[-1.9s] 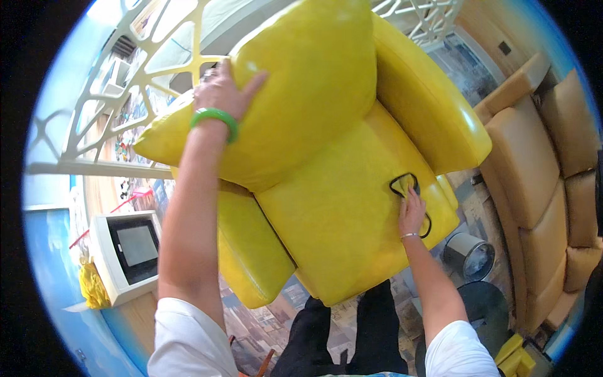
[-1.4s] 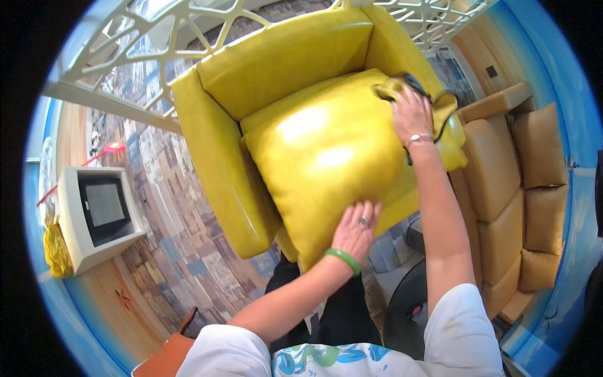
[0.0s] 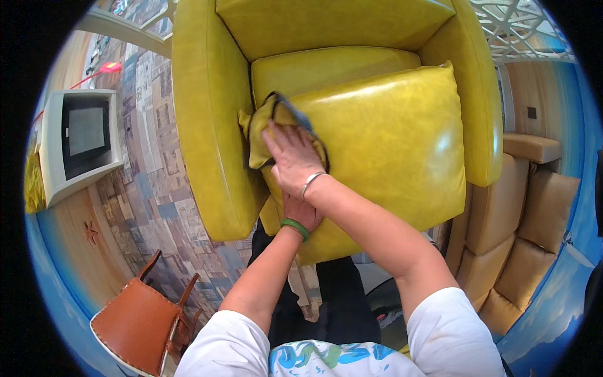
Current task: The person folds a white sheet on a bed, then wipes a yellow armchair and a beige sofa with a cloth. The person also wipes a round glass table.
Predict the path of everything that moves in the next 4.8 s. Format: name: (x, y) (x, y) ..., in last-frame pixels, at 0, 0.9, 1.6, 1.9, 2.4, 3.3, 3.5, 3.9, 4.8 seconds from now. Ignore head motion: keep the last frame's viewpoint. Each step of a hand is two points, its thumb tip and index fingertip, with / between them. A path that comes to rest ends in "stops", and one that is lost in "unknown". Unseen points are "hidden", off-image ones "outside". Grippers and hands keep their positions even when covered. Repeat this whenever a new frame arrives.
yellow leather cushion: (372, 156) (355, 163) (368, 161) (379, 152) (373, 156) (365, 170) (363, 172) (364, 181) (371, 169)
yellow cloth with black trim: (281, 132) (412, 140) (418, 131) (429, 81) (426, 142) (431, 150) (352, 202) (336, 167) (435, 193)
left hand: (326, 202)/(315, 171) (320, 197)/(310, 167) (372, 158)/(365, 127) (377, 155)/(374, 124) (373, 152)/(372, 124) (381, 148)/(380, 119) (369, 150)/(377, 120) (374, 141)/(386, 115) (362, 147)/(375, 122)
right hand: (283, 158)/(273, 129) (372, 159)/(381, 134) (391, 154)/(406, 123) (414, 74)/(430, 62) (387, 145)/(402, 127) (395, 165)/(414, 145) (322, 217)/(324, 193) (287, 193)/(283, 171) (410, 201)/(432, 187)

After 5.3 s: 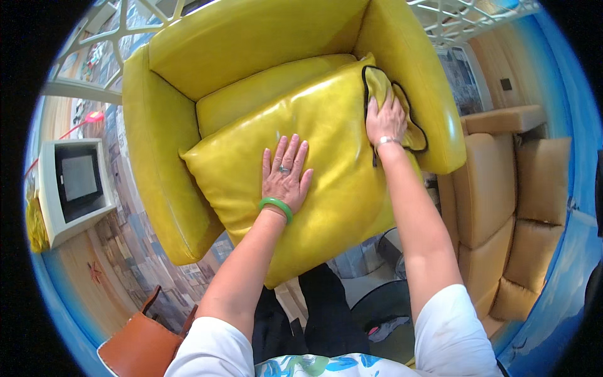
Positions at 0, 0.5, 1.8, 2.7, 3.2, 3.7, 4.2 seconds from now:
yellow cloth with black trim: (393, 111) (288, 109) (134, 126) (146, 118) (156, 89) (159, 86) (202, 99)
left hand: (307, 171)/(304, 143) (307, 175)/(301, 148) (127, 201)/(117, 184) (145, 136)/(149, 121) (185, 89)/(175, 77) (183, 86)/(177, 75) (223, 97)/(215, 87)
right hand: (368, 102)/(387, 88) (289, 121)/(284, 100) (132, 137)/(127, 112) (145, 146)/(141, 123) (143, 99)/(145, 87) (145, 90)/(149, 85) (191, 104)/(195, 92)

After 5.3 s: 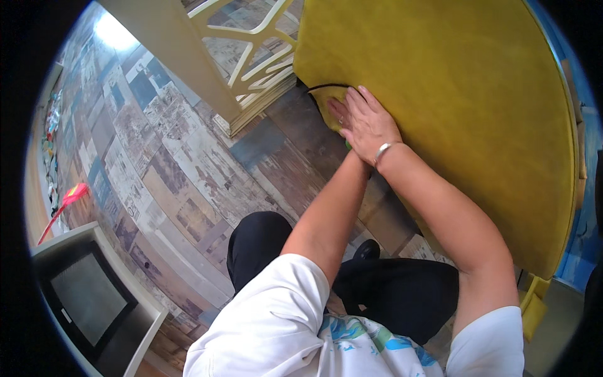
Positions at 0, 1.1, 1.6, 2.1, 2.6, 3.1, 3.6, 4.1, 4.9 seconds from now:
yellow cloth with black trim: (334, 106) (388, 188) (461, 223) (462, 225) (464, 244) (500, 252) (562, 264) (512, 141) (520, 227)
left hand: (381, 132)/(371, 119) (407, 200)/(403, 187) (462, 263)/(469, 239) (440, 236)/(448, 226) (448, 234)/(449, 226) (437, 252)/(440, 244) (559, 295)/(569, 279) (529, 124)/(517, 97) (546, 227)/(517, 208)
right hand: (346, 134)/(349, 106) (403, 202)/(405, 192) (470, 249)/(476, 239) (471, 247)/(482, 246) (460, 235)/(467, 227) (458, 252)/(457, 252) (560, 278)/(567, 272) (507, 159)/(493, 153) (515, 234)/(501, 233)

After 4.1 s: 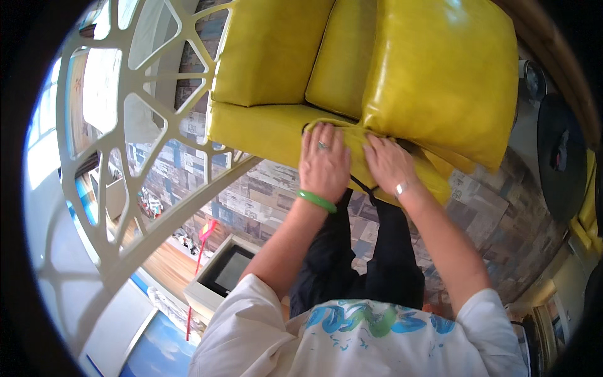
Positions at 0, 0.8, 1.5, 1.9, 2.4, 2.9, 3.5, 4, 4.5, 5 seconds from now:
yellow cloth with black trim: (353, 151) (426, 176) (376, 163) (389, 162) (444, 178) (286, 39) (298, 3) (303, 26) (335, 7) (316, 14)
left hand: (347, 147)/(341, 128) (428, 185)/(414, 165) (356, 126)/(344, 108) (238, 49)/(222, 59) (286, 71)/(265, 83) (274, 45)/(264, 29) (300, 7)/outside (327, 26)/(329, 11) (337, 37)/(353, 21) (328, 32)/(335, 11)
right hand: (367, 151)/(371, 141) (429, 179)/(428, 175) (384, 182)/(402, 164) (391, 176)/(408, 166) (449, 181)/(452, 182) (278, 72)/(288, 64) (295, 32)/(308, 5) (317, 49)/(326, 37) (348, 30)/(352, 26) (325, 38)/(337, 30)

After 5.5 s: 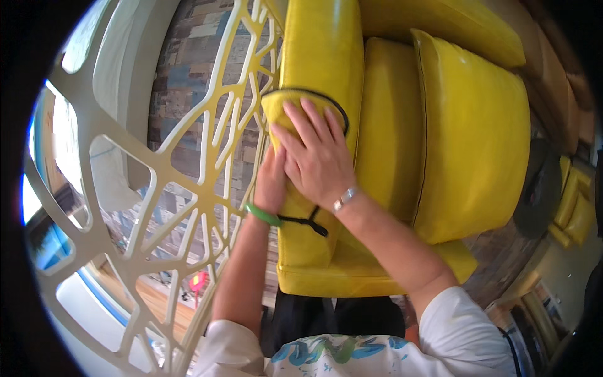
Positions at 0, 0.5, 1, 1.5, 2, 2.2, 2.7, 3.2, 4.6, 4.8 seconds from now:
yellow cloth with black trim: (303, 127) (340, 117) (335, 70) (333, 53) (338, 33) (343, 76) (349, 85) (368, 147) (349, 162) (349, 181)
left hand: (284, 149)/(283, 137) (335, 150)/(337, 129) (359, 91)/(358, 71) (356, 56)/(357, 36) (355, 27)/(357, 19) (355, 71)/(361, 62) (356, 94)/(353, 84) (382, 153)/(375, 131) (361, 174)/(359, 162) (362, 180)/(352, 167)
right hand: (291, 151)/(286, 126) (337, 137)/(335, 121) (346, 89)/(353, 80) (340, 52)/(345, 46) (328, 13)/(340, 3) (344, 51)/(354, 40) (348, 62)/(355, 49) (366, 123)/(366, 115) (353, 163)/(351, 152) (353, 170)/(354, 158)

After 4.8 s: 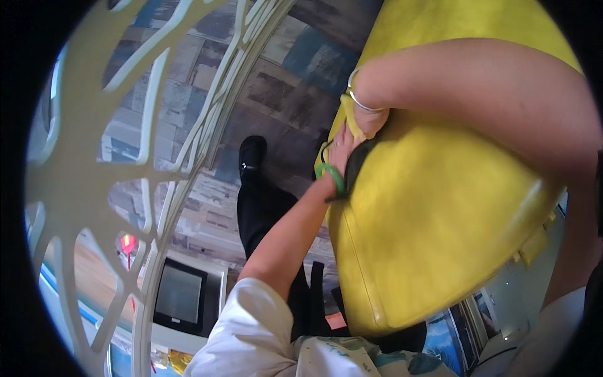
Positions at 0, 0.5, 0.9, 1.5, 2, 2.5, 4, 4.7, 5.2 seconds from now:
yellow cloth with black trim: (351, 141) (408, 255) (472, 29) outside outside outside (574, 79) hidden (556, 82)
left hand: (360, 141)/(346, 119) (413, 223)/(417, 186) (465, 30)/(463, 32) outside outside outside unknown
right hand: (385, 133)/(381, 112) (452, 213)/(448, 199) (506, 21)/(503, 15) unknown

